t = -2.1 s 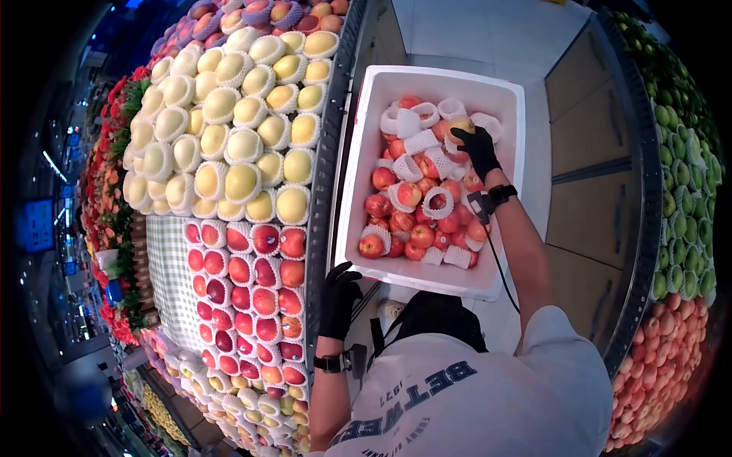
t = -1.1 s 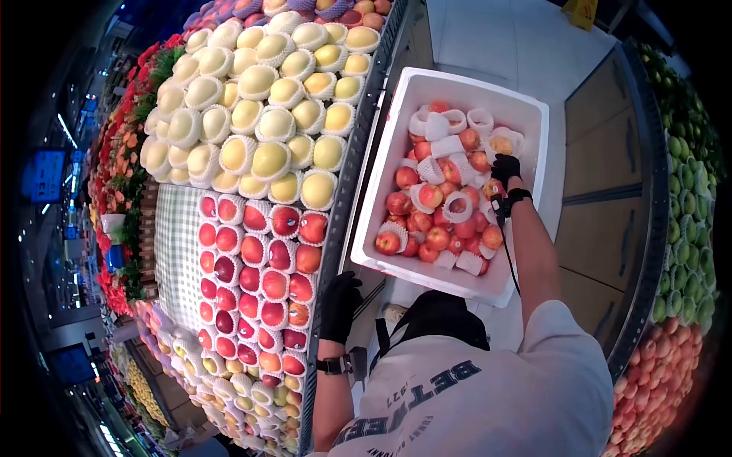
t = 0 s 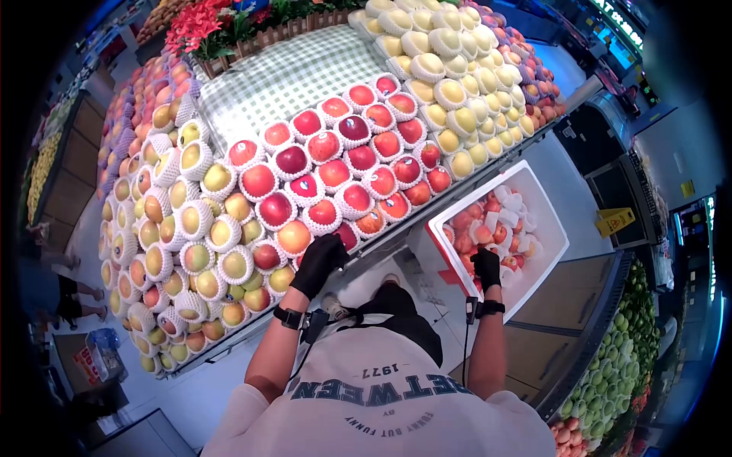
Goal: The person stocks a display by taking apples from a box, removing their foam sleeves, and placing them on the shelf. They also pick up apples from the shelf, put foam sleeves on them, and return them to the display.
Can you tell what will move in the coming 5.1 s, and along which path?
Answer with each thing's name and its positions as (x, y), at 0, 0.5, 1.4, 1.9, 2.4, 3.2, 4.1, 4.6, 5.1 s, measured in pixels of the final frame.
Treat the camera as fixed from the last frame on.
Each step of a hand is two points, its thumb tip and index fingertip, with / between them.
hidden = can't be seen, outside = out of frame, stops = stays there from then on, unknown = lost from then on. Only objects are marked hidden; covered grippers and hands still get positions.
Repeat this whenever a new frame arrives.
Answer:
red apple with sticker: (242, 152) (242, 152) (235, 156) (236, 154) (241, 137) (320, 216) (346, 218) (385, 220) (438, 212)
white foam sleeve: (238, 160) (238, 160) (233, 162) (230, 160) (229, 144) (299, 212) (316, 207) (350, 203) (378, 213)
left hand: (335, 238)/(338, 251) (282, 243)/(288, 258) (256, 269)/(267, 268) (256, 267)/(266, 266) (251, 267)/(262, 267) (304, 233)/(307, 220) (331, 236)/(324, 216) (343, 217)/(352, 210) (375, 231)/(374, 219)
right hand: (476, 256)/(476, 258) (420, 196)/(420, 192) (241, 174)/(227, 150) (244, 168)/(224, 154) (241, 151)/(227, 124) (314, 240)/(319, 190) (330, 240)/(352, 199) (364, 236)/(396, 199) (425, 223)/(453, 195)

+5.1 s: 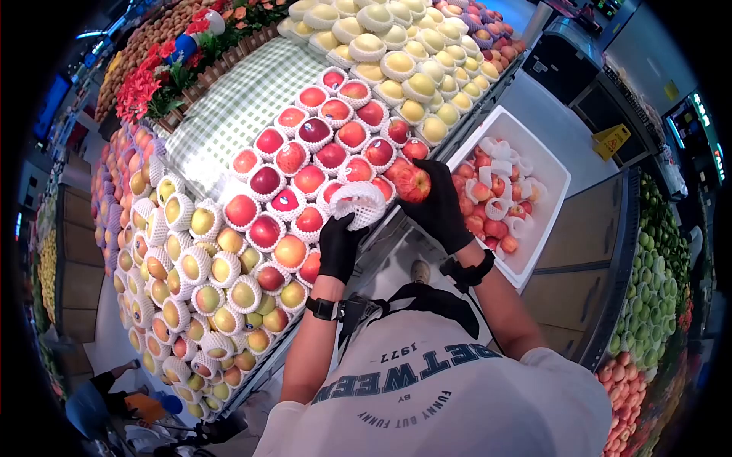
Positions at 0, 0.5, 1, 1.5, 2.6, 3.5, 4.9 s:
red apple with sticker: (413, 184) (470, 172) (520, 191) (528, 213) hidden hidden hidden
white foam sleeve: (358, 203) (385, 179) (435, 172) (498, 183) hidden hidden hidden
left hand: (360, 222)/(356, 210) (396, 193)/(404, 194) (440, 185)/(447, 196) (496, 185)/(491, 198) (460, 182)/(463, 196) (436, 194)/(443, 202) (325, 254)/(324, 269)
right hand: (403, 198)/(420, 163) (469, 174)/(473, 162) (527, 186)/(518, 184) (531, 211)/(528, 208) (486, 158)/(494, 145) (488, 160)/(488, 150) (469, 220)/(470, 221)

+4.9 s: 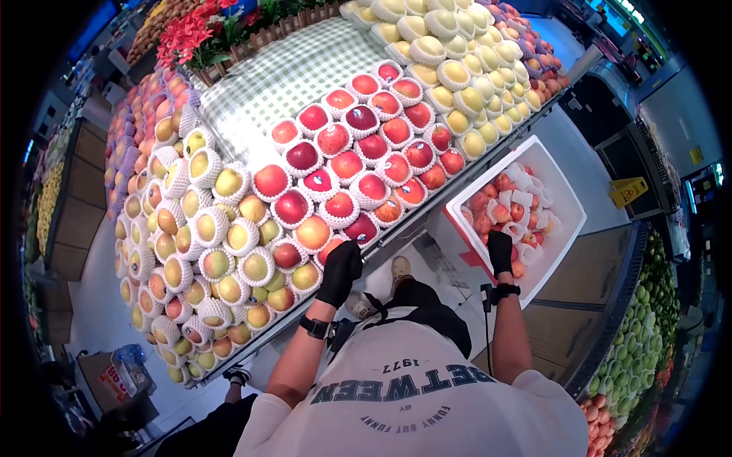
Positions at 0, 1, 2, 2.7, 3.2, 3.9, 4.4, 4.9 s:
streaked red apple: (284, 131) (280, 133) (284, 118) (326, 216) (331, 212) (331, 235) (314, 235) (311, 236)
white foam sleeve: (274, 139) (273, 140) (275, 126) (334, 207) (315, 206) (313, 224) (293, 223) (297, 212)
left hand: (352, 243)/(349, 258) (301, 250)/(307, 253) (289, 250)/(297, 255) (342, 248)/(323, 217) (304, 238)/(299, 223) (297, 243)/(305, 240) (281, 248)/(292, 236) (304, 252)/(296, 238)
right hand: (488, 239)/(489, 239) (286, 141)/(286, 116) (274, 138)/(276, 103) (344, 226)/(332, 190) (313, 247)/(327, 186) (318, 265)/(319, 210) (311, 269)/(309, 221) (302, 267)/(307, 220)

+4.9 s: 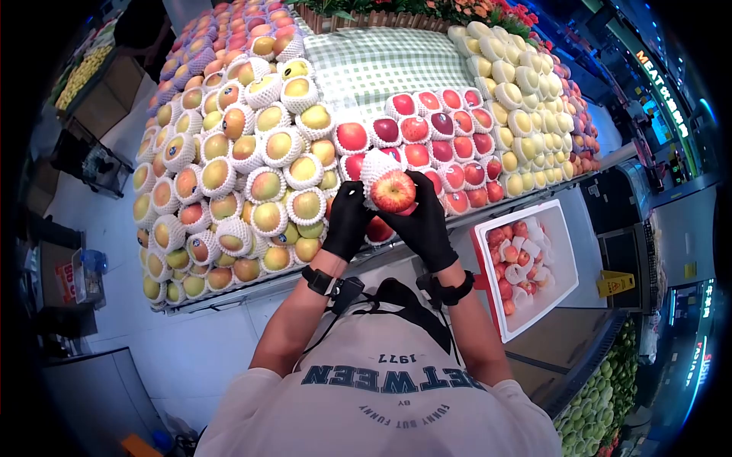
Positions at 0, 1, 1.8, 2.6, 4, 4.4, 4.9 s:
streaked red apple: (393, 192) (517, 228) (546, 302) (559, 266) (552, 263) stops
white foam sleeve: (376, 170) (343, 193) (437, 188) (447, 198) (490, 232) (497, 267) (530, 279)
left hand: (369, 207)/(370, 191) (351, 199)/(351, 202) (472, 213)/(467, 206) (481, 229)/(479, 222) (516, 243)/(515, 246) (525, 274)/(520, 271) (519, 259)/(513, 259)
right hand: (381, 213)/(407, 174) (499, 231)/(515, 223) (534, 298)/(548, 298) (552, 269)/(563, 263) (538, 259)/(536, 257) (527, 273)/(520, 267) (548, 279)/(550, 277)

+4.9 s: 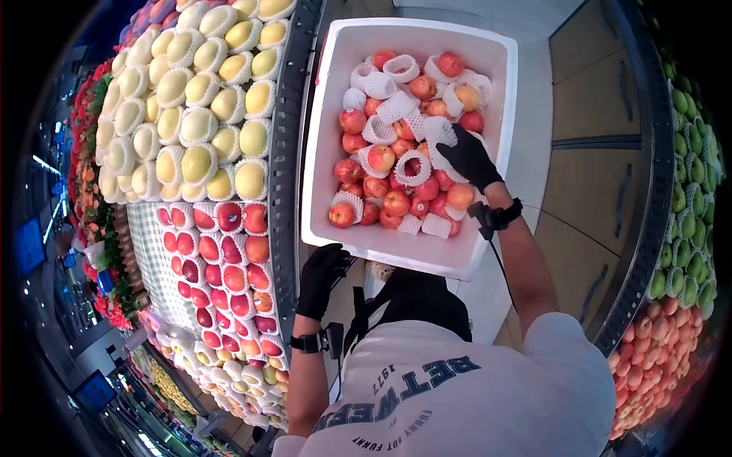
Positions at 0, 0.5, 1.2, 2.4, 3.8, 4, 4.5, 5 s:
white foam sleeve: (441, 139) (416, 124) (416, 124) hidden hidden hidden hidden hidden
large red apple: (205, 318) (205, 318) (205, 318) (205, 318) (206, 329) (202, 332) (224, 349) (233, 351)
white foam sleeve: (205, 327) (205, 327) (205, 327) (205, 327) (209, 337) (205, 342) (222, 357) (225, 358)
left hand: (335, 254)/(340, 247) (311, 277)/(316, 270) (273, 317)/(280, 312) (244, 373)/(248, 368) (256, 379)/(257, 375) (255, 381)/(256, 375) (223, 384)/(217, 366) (229, 387)/(222, 371)
right hand: (438, 146)/(443, 128) (407, 174)/(411, 166) (411, 227)/(408, 213) (273, 280)/(277, 272) (214, 356)/(195, 344) (210, 361)/(189, 351) (230, 379)/(202, 373) (238, 389)/(214, 367)

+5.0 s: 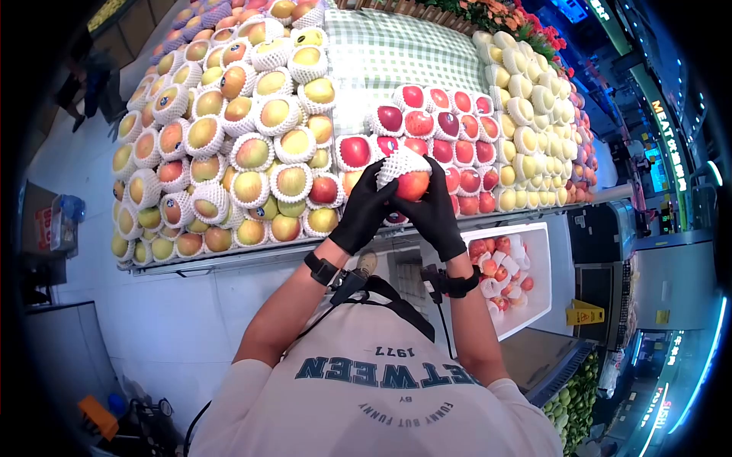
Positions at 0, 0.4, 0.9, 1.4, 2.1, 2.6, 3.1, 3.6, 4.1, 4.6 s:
large red apple: (411, 183) (400, 188) (397, 185) (388, 184) (434, 187) (514, 238) (531, 303) (537, 270) (526, 243) (538, 250)
white foam sleeve: (399, 166) (393, 166) (391, 164) (365, 161) (382, 168) (422, 181) (467, 211) (471, 235) (446, 240) (477, 248)
left hand: (394, 180)/(392, 161) (374, 182)/(383, 175) (378, 191)/(381, 173) (366, 183)/(374, 177) (393, 189)/(388, 166) (420, 187)/(433, 198) (461, 217)/(466, 224) (468, 244)/(470, 247) (447, 257)/(447, 254) (480, 252)/(474, 251)
right hand: (393, 199)/(423, 160) (385, 205)/(412, 161) (379, 203)/(406, 155) (376, 203)/(401, 157) (408, 206)/(443, 164) (505, 241)/(504, 227) (525, 299)/(520, 300) (527, 263)/(528, 265) (512, 238)/(523, 241) (511, 266)/(509, 264)

